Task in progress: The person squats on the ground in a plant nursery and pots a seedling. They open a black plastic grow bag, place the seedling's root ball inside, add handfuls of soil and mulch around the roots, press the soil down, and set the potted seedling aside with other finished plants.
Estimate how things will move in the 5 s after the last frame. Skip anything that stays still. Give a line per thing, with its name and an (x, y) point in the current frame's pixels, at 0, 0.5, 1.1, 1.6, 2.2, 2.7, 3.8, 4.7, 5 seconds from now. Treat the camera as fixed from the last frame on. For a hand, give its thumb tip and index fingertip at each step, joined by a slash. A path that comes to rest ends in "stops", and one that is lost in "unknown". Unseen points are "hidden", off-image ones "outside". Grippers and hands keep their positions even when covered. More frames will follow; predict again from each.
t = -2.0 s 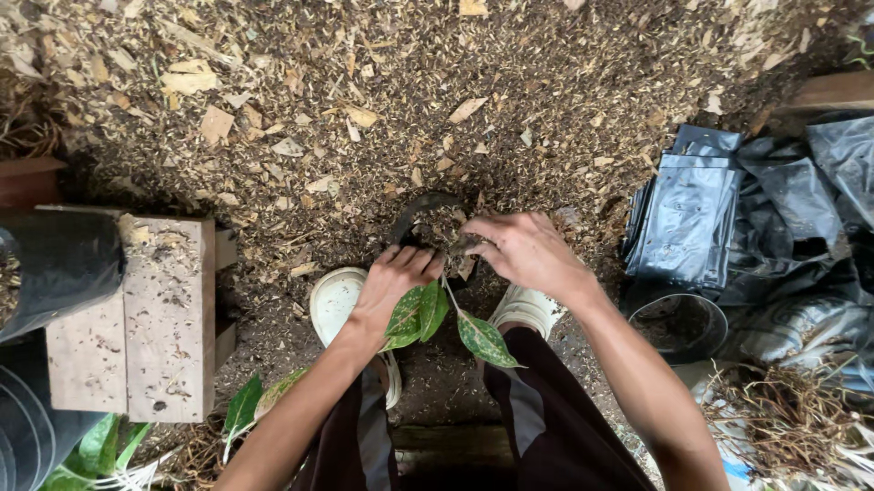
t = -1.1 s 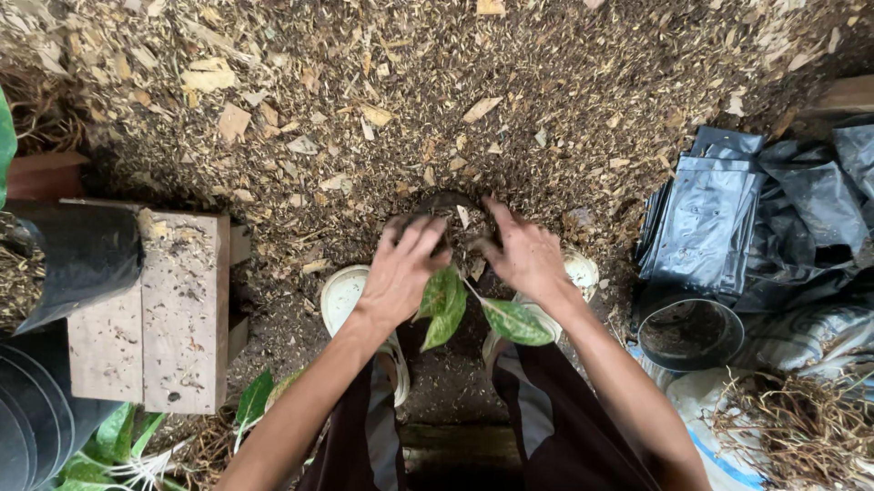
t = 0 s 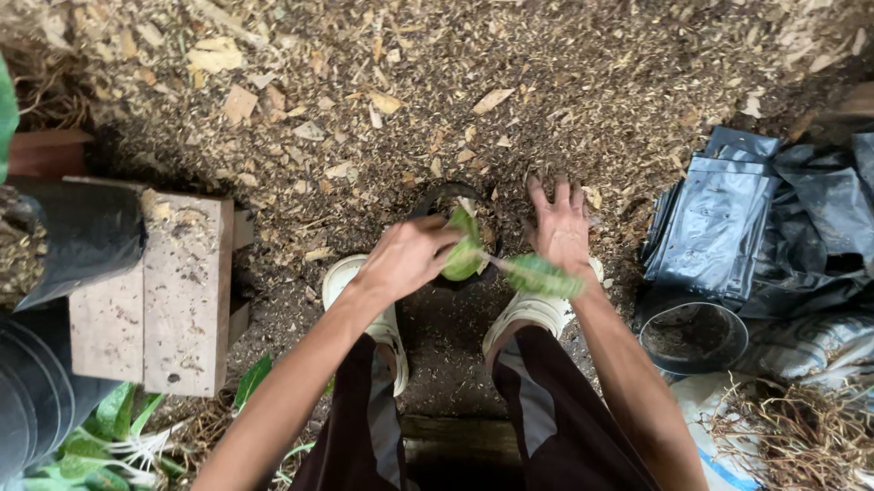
black grow bag with soil: (453, 232) (456, 245) (450, 235) (460, 235) (442, 235) (437, 238) (431, 239) (445, 243) (444, 249)
seedling with speckled leaves: (489, 262) (478, 220) (449, 246) (449, 241) (462, 310) (441, 297) (418, 308) (457, 306) (425, 301)
left hand: (438, 249)/(456, 241) (445, 233)/(454, 220) (419, 259)/(424, 247) (416, 261)/(419, 254) (417, 269)/(443, 232) (407, 256)/(412, 222) (404, 227)/(415, 206) (391, 262)/(395, 225) (408, 250)/(397, 223)
right hand: (522, 216)/(531, 170) (496, 300)/(478, 282) (480, 278)/(454, 265) (519, 276)/(482, 267) (503, 196)/(528, 151) (502, 250)/(512, 205) (444, 253)/(425, 235) (502, 263)/(485, 216) (486, 228)/(486, 210)

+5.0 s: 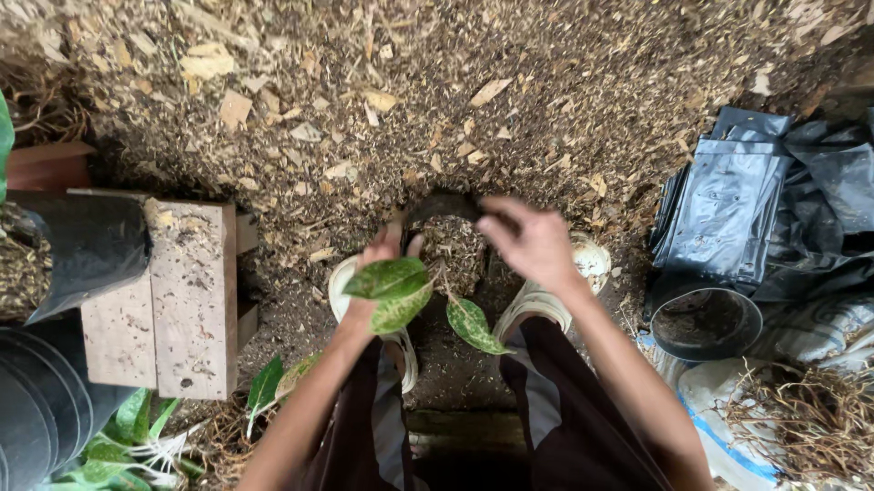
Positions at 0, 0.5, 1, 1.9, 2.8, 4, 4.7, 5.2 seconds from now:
black grow bag with soil: (447, 243) (451, 250) (450, 253) (439, 252) (446, 254) (434, 256) (439, 247) (447, 251)
seedling with speckled leaves: (430, 296) (445, 312) (439, 320) (435, 317) (466, 312) (457, 304) (456, 297) (447, 313)
left hand: (411, 245)/(399, 219) (412, 241)/(414, 218) (437, 228)/(450, 209) (410, 248)/(435, 214) (415, 226)/(427, 210) (425, 227)/(440, 221) (454, 222)/(454, 180) (431, 219)/(444, 207)
right hand: (487, 221)/(487, 202) (516, 214)/(528, 179) (512, 223)/(532, 188) (449, 266)/(439, 254) (532, 206)/(546, 173) (463, 254)/(439, 235) (535, 208)/(524, 205) (521, 207)/(525, 173)

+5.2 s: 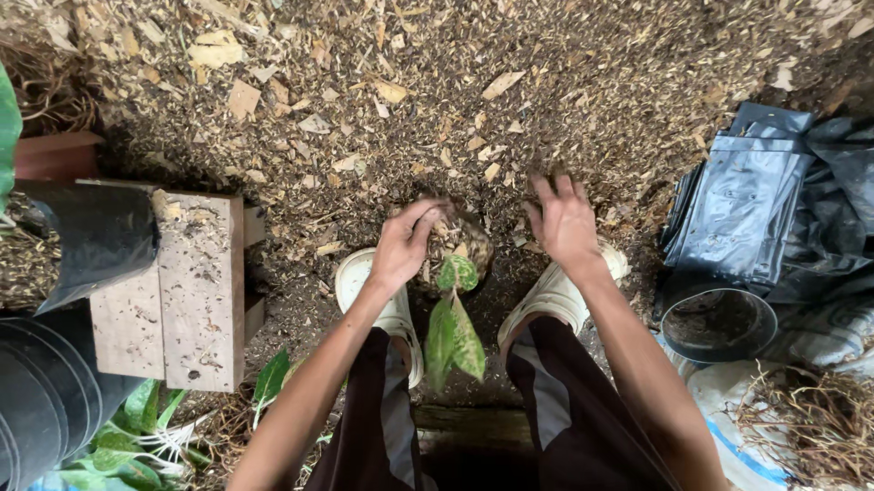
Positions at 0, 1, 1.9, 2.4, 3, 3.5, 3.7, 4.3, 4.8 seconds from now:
black grow bag with soil: (455, 245) (442, 241) (441, 236) (439, 238) (436, 240) (431, 231) (428, 235) stops
seedling with speckled leaves: (455, 308) (430, 282) (424, 280) (435, 298) (443, 301) (414, 281) (391, 290) (402, 287) (440, 277)
left hand: (439, 214)/(452, 202) (401, 255)/(414, 190) (413, 219)/(393, 186) (398, 245)/(393, 217) (393, 258)/(391, 233) (423, 266)/(388, 204) (417, 270)/(384, 213) (405, 240)/(370, 203) (371, 254)/(361, 218)
right hand: (531, 202)/(535, 167) (475, 245)/(467, 213) (485, 241)/(498, 206) (487, 230)/(488, 205) (546, 228)/(546, 213) (495, 244)/(486, 227) (469, 257)/(458, 232) (468, 267)/(492, 215) (468, 243)/(462, 197)

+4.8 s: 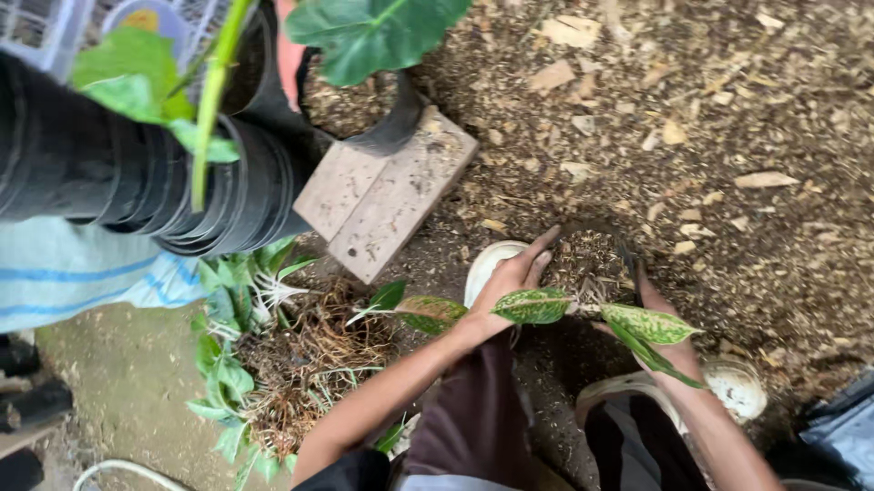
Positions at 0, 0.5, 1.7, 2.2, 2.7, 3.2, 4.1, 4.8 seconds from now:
black grow bag with soil: (590, 269) (322, 236) (492, 245) stops
seedling with speckled leaves: (590, 314) (352, 300) hidden hidden hidden hidden hidden hidden
empty black plastic grow bag: hidden hidden hidden outside outside outside (726, 323) (712, 299)
left hand: (549, 257)/(555, 224) (327, 266)/(320, 211) (458, 266)/(461, 278) (606, 300)/(620, 296) (623, 329)/(638, 323) (695, 348)/(699, 322) (694, 309)/(678, 304) (670, 321)/(642, 309)
right hand: (617, 302)/(631, 259) (424, 246)/(410, 193) outside (861, 399)/outside (862, 405)/outside outside (743, 346)/(743, 361) (704, 349)/(723, 332)

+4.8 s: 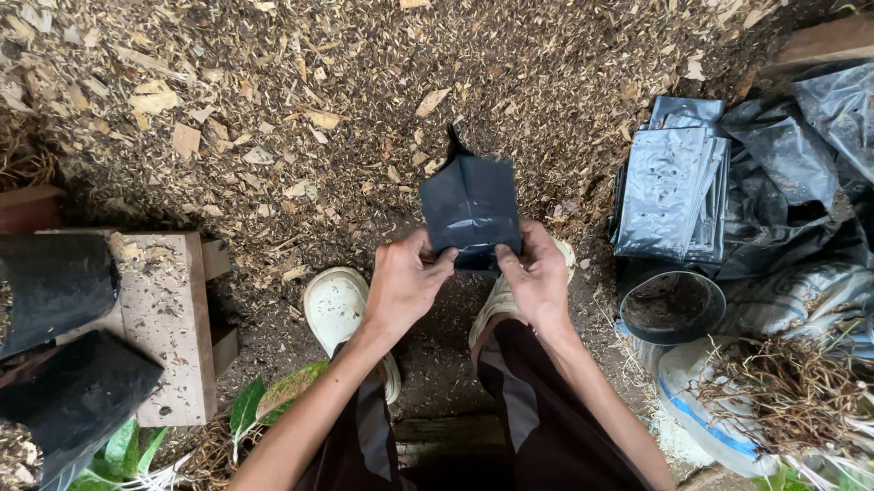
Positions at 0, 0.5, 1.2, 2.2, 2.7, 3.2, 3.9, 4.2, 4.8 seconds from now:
empty black plastic grow bag: (470, 211) (493, 259) (442, 292) (466, 242) (456, 256) (466, 235) (439, 243) (411, 251) (416, 266)
left hand: (451, 253)/(430, 258) (391, 209)/(430, 224) (436, 263)/(439, 247) (446, 272)/(430, 227) (429, 265)/(423, 234) (423, 294)/(415, 225) (402, 268)/(403, 242) (387, 266)/(396, 251) (386, 266)/(384, 252)
right hand: (495, 251)/(499, 227) (514, 262)/(507, 251) (492, 277)/(467, 257) (493, 248)/(489, 241) (484, 265)/(483, 236) (496, 241)/(489, 224) (440, 316)/(425, 302) (428, 291)/(421, 256) (433, 306)/(430, 295)

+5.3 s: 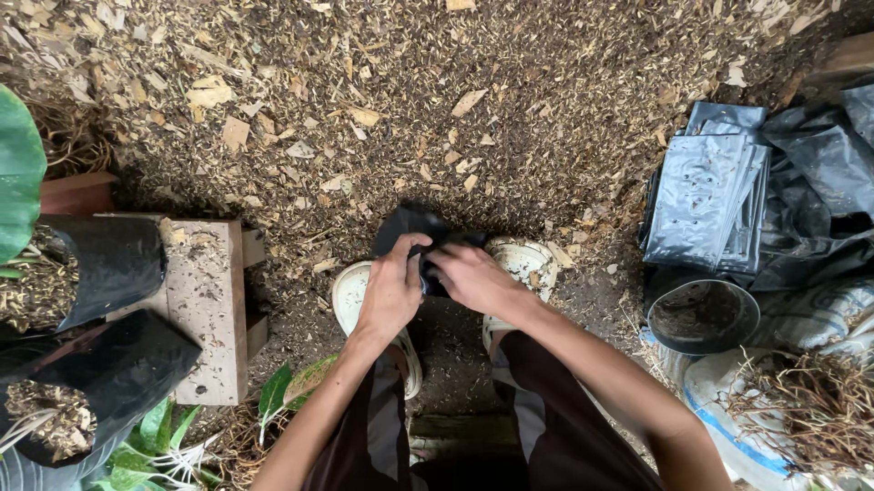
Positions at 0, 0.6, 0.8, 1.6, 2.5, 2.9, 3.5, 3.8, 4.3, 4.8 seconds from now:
empty black plastic grow bag: (421, 243) (449, 235) (452, 240) (437, 259) (420, 272) stops
stack of folded black grow bags: (706, 191) (706, 191) (706, 191) (706, 191) (706, 191) (706, 191) (706, 191) (693, 194) (696, 192) (686, 197)
left hand: (414, 258)/(425, 242) (404, 262)/(411, 232) (413, 280)/(405, 226) (390, 272)/(399, 251) (386, 277)/(388, 268) (379, 275)/(378, 264) (375, 277)/(376, 266) (379, 275)/(380, 264) stops
right hand: (440, 275)/(425, 255) (443, 260)/(431, 245) (441, 262)/(427, 249) (441, 299)/(428, 290) (619, 131)/(632, 139) (532, 244)/(532, 212) (525, 188)/(521, 174) (649, 199)/(717, 189) (700, 191)/(775, 187) (683, 200)/(717, 197)

